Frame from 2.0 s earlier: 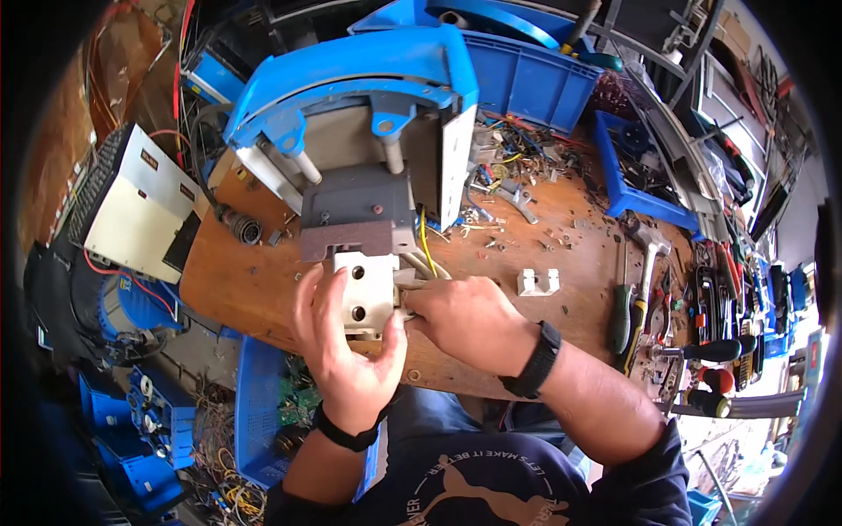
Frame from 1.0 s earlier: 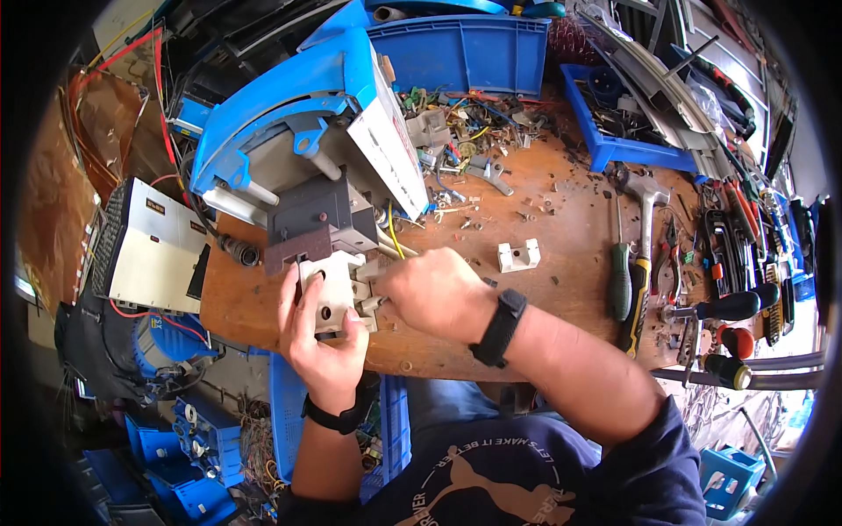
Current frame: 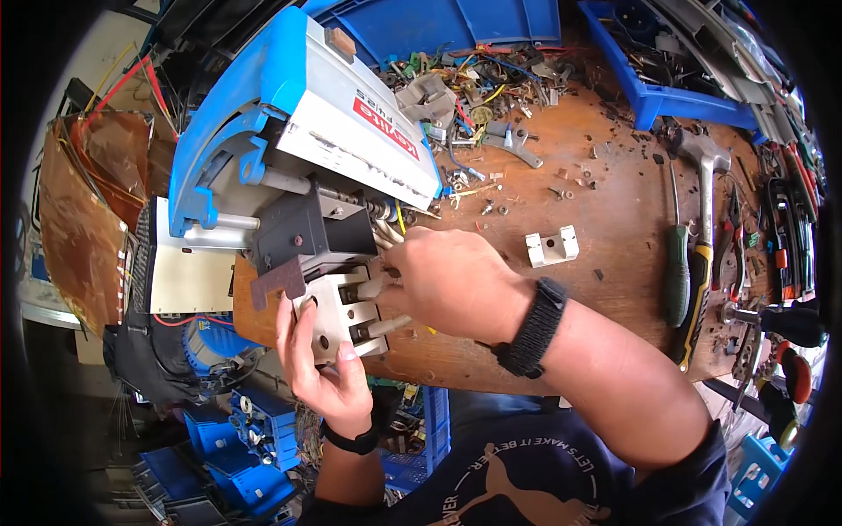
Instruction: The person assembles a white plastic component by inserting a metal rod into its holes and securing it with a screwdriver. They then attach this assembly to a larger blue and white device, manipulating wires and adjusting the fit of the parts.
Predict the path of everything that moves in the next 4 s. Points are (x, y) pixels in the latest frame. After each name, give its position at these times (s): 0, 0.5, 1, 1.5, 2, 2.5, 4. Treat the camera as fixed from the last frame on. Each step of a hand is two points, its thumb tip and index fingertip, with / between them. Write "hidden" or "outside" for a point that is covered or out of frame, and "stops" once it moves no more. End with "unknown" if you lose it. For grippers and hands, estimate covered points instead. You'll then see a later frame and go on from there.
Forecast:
white socket block with two holes: (331, 318) (331, 318) (330, 318) (336, 313) (343, 310) (344, 310) (351, 293)
metal terminal clamp on sleeved cable: (372, 285) (369, 284) (405, 279) hidden hidden hidden (383, 383)
metal terminal clamp on sleeved cable: (379, 327) (379, 327) (379, 327) (379, 327) (398, 321) (389, 298) (357, 374)
left hand: (350, 342)/(305, 304) (368, 344)/(309, 303) (358, 343)/(305, 303) (365, 341)/(312, 300) (387, 343)/(321, 299) (383, 335)/(323, 297) (320, 335)/(334, 298)
right hand: (390, 295)/(405, 278) (393, 309)/(410, 296) (433, 286)/(440, 274) (446, 271)/(451, 267) (416, 330)/(411, 301) (409, 307)/(420, 291) (367, 350)/(373, 276)

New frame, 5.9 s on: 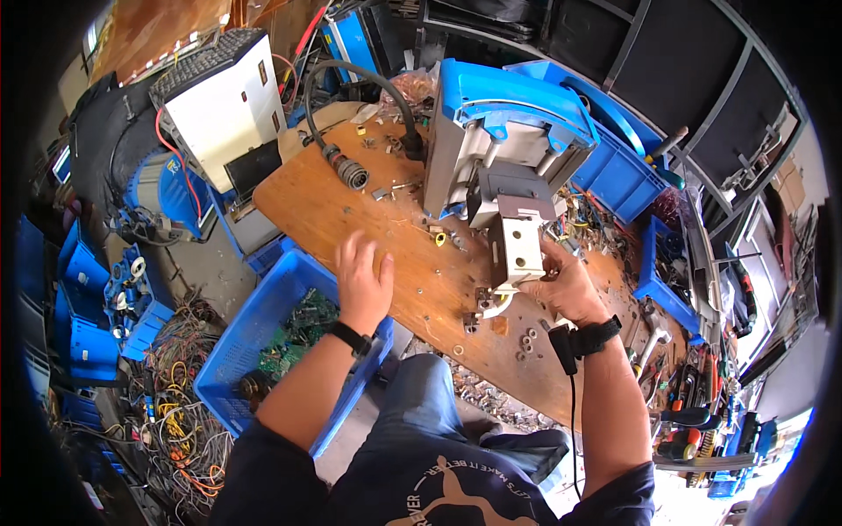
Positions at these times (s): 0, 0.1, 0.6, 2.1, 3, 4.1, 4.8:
white socket block with two holes: (518, 250) (520, 251) (518, 253) (522, 252) (534, 248) (556, 267) (541, 266)
left hand: (390, 257)/(377, 245) (399, 251)/(386, 237) (405, 250)/(393, 237) (406, 252)/(396, 241) (411, 254)/(400, 246) (402, 261)/(390, 238) (399, 259)/(386, 236)
right hand: (518, 286)/(524, 246) (539, 291)/(552, 261) (559, 355)/(554, 346) (515, 298)/(555, 258) (507, 287)/(553, 263) (533, 302)/(578, 280) (514, 300)/(563, 273)

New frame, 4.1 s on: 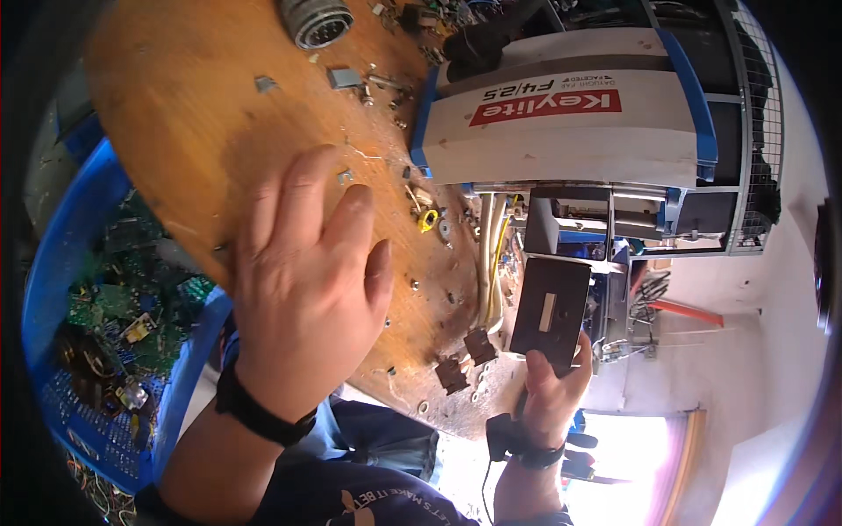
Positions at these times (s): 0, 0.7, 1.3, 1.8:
white socket block with two holes: (551, 310) (538, 305) (532, 257) (577, 208)
left hand: (361, 252)/(356, 199) (351, 242)/(346, 188) (347, 216)/(337, 168) (551, 291)/(654, 225)
right hand: (527, 353)/(559, 327) (513, 352)/(553, 318) (516, 315)/(548, 290) (605, 271)/(581, 254)

